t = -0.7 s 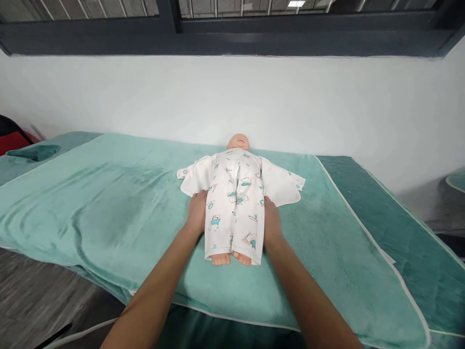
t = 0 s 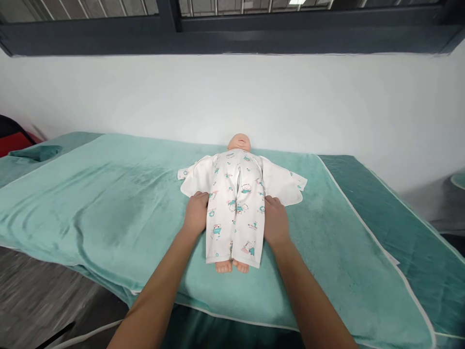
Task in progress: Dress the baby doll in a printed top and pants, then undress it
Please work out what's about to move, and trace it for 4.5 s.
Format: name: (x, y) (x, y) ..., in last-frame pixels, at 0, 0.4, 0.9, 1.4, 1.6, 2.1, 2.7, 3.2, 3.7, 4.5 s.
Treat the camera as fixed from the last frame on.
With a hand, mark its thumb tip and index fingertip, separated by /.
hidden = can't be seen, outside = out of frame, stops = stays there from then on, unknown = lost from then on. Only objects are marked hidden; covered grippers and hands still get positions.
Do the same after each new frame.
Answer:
printed baby top: (239, 165) (239, 165) (240, 167) (235, 168) (235, 168) (236, 171) (232, 169) (232, 168) (231, 172) (236, 176)
left hand: (212, 200)/(210, 208) (210, 201)/(209, 208) (191, 190)/(194, 186) (187, 186)/(184, 180) (188, 185)/(182, 179) (188, 183)/(182, 179) (197, 171)/(196, 184) (223, 187)/(227, 185) (215, 187)/(211, 201) (228, 145)/(231, 146)
right hand: (259, 205)/(257, 209) (267, 209)/(261, 214) (294, 194)/(302, 192) (242, 181)/(243, 183) (245, 199)/(243, 193) (261, 208)/(259, 213) (237, 159)/(236, 152) (243, 156)/(241, 153) (233, 148)/(231, 146) (240, 151)/(247, 153)

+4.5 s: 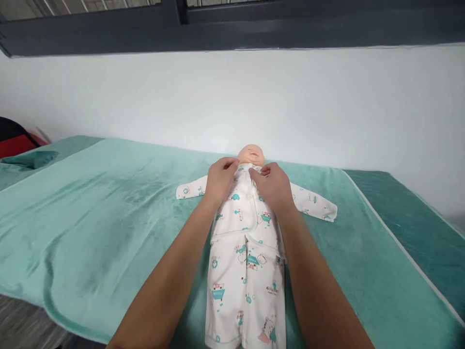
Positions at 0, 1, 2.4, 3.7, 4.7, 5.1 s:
left hand: (238, 163)/(241, 163) (252, 163)/(252, 164) (246, 171)/(247, 168) (250, 177)/(249, 177) (247, 184)/(246, 174) (245, 186)/(246, 176)
right hand: (253, 170)/(261, 172) (255, 164)/(253, 167) (248, 187)/(255, 177) (251, 182)/(253, 181) (244, 192)/(243, 177) (257, 175)/(256, 172)

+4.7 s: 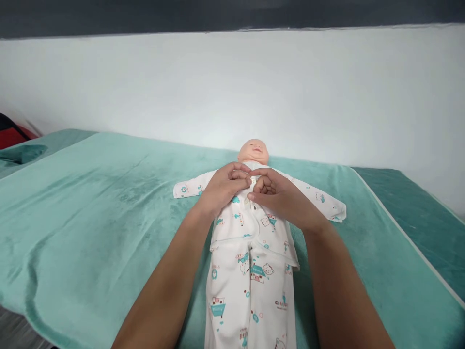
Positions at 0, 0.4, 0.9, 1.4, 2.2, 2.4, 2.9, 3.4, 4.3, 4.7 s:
left hand: (251, 183)/(251, 172) (249, 186)/(250, 173) (248, 174)/(256, 164) (248, 172)/(258, 163) (253, 205)/(248, 203) (252, 205)/(247, 204) (258, 204)/(252, 201) (257, 203)/(250, 201) (260, 207)/(250, 198) (255, 207)/(249, 200)
right hand: (248, 193)/(247, 175) (263, 173)/(262, 170) (261, 174)/(256, 167) (261, 173)/(252, 168) (263, 216)/(274, 221) (255, 212)/(262, 216) (265, 196)/(270, 211) (257, 198)/(263, 220) (250, 212)/(259, 207) (252, 209)/(259, 205)

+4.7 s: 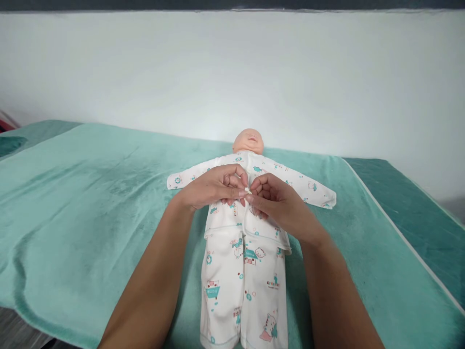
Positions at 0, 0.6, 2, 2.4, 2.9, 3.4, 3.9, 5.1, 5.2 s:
left hand: (250, 193)/(244, 187) (250, 183)/(243, 185) (227, 155)/(231, 152) (233, 159)/(237, 155) (234, 160)/(239, 156) (233, 159)/(237, 156) (223, 163)/(224, 155) (174, 180)/(170, 170) (172, 180)/(167, 169)
right hand: (246, 196)/(253, 192) (255, 183)/(258, 186) (205, 229)/(224, 244) (205, 227)/(209, 238) (205, 241)/(208, 257) (273, 171)/(267, 159) (275, 173)/(274, 164) (324, 196)/(327, 187) (324, 195)/(328, 186)

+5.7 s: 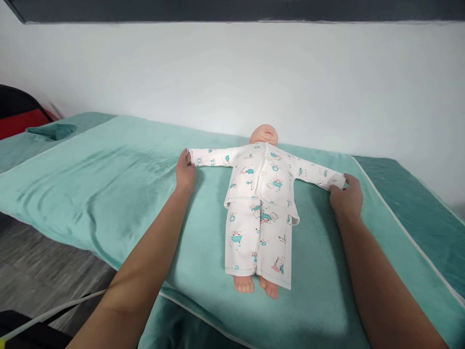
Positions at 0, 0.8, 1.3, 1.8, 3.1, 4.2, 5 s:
left hand: (197, 161)/(189, 148) (216, 162)/(215, 149) (223, 174)/(225, 159) (215, 202)/(216, 188) (231, 272)/(229, 262) (238, 279)/(239, 276) (235, 193)/(238, 181)
right hand: (332, 187)/(343, 174) (313, 178)/(319, 168) (310, 182)/(323, 173) (310, 217)/(317, 201) (274, 291)/(278, 284) (265, 295)/(266, 280) (286, 202)/(289, 186)

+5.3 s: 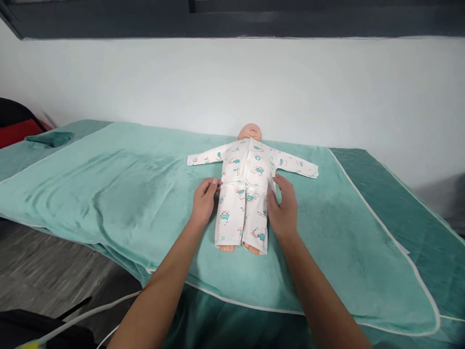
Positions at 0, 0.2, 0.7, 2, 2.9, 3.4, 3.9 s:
crumpled white garment: hidden hidden hidden hidden outside outside (52, 344)
left hand: (216, 179)/(222, 183) (215, 178)/(220, 186) (216, 180)/(219, 188) (218, 181)/(218, 194) (195, 201)/(196, 212) unknown
right hand: (270, 190)/(270, 176) (250, 185)/(247, 175) (251, 182)/(245, 182) (270, 213)/(266, 202) (285, 203)/(280, 201) unknown

